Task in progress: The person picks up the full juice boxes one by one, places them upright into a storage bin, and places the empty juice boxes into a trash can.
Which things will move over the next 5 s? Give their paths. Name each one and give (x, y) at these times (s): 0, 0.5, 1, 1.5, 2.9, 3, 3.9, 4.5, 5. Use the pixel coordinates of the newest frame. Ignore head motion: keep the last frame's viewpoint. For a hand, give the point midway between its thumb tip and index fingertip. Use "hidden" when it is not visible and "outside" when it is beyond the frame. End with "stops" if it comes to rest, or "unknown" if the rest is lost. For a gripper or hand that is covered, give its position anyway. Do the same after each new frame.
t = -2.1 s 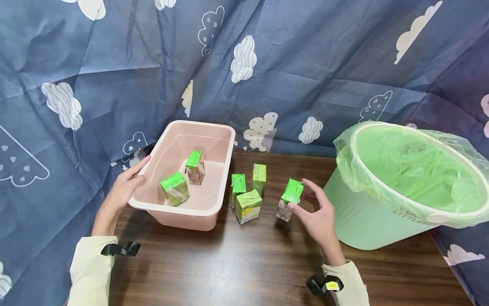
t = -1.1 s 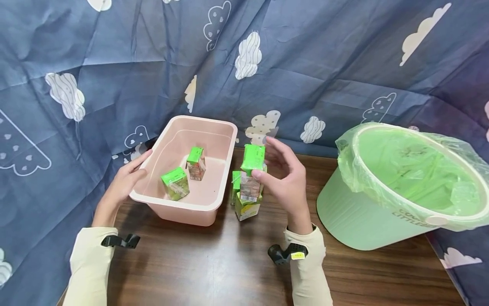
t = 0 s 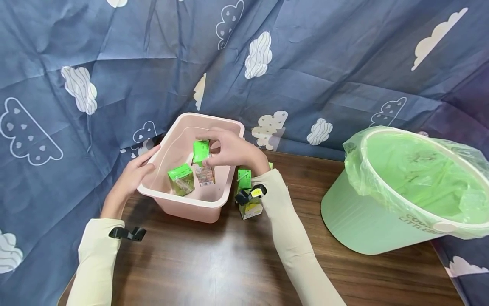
green-topped reddish juice box: (203, 163) (201, 171) (200, 174) (200, 175) (205, 178) stops
right hand: (208, 151) (208, 162) (210, 165) (210, 167) (219, 165) (221, 161) (248, 140) (335, 136) (472, 162)

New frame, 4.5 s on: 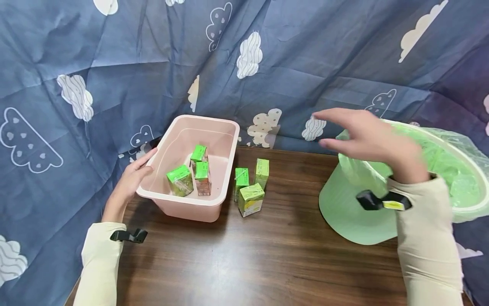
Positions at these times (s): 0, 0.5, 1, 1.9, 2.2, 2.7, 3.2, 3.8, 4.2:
left hand: (162, 158) (161, 158) (162, 158) (161, 153) (150, 143) (205, 190) (251, 204) (258, 192) (259, 191)
right hand: (324, 130) (458, 149) (475, 164) stops

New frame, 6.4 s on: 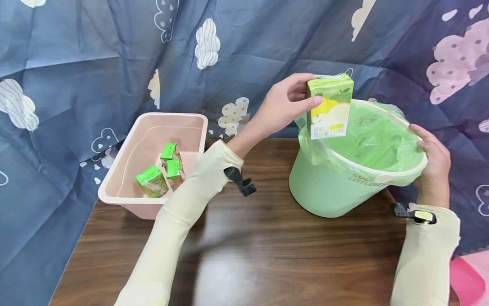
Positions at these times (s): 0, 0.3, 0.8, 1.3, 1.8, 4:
yellow and green pear juice box: (330, 106) (350, 99) (355, 101) hidden hidden hidden
left hand: (327, 90) (350, 82) (358, 83) (344, 85) (307, 100) (226, 162)

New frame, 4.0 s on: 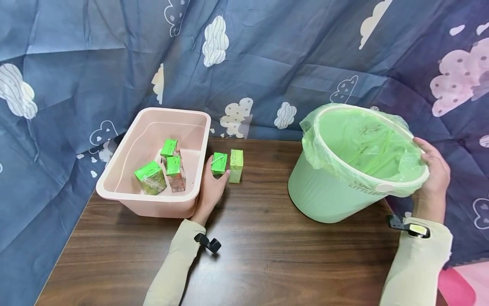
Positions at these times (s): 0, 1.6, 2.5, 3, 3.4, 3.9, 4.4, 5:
bright green juice box: (219, 166) (293, 116) (378, 97) hidden hidden hidden hidden hidden
left hand: (228, 162) (301, 112) (379, 93) (384, 104) (361, 103) (294, 125) (253, 142) (245, 157)

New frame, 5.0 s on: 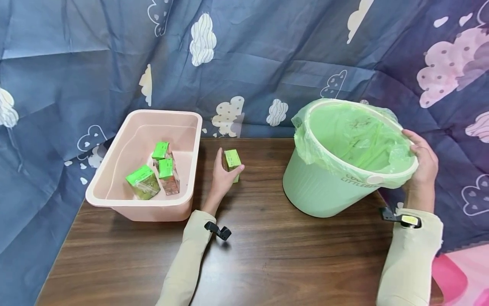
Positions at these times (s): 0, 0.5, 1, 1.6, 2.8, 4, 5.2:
light yellow-green juice box: (232, 164) (232, 163) (233, 163) (242, 159) (345, 94) (409, 108) hidden
left hand: (239, 156) (240, 157) (241, 156) (250, 151) (341, 91) (415, 106) (288, 149)

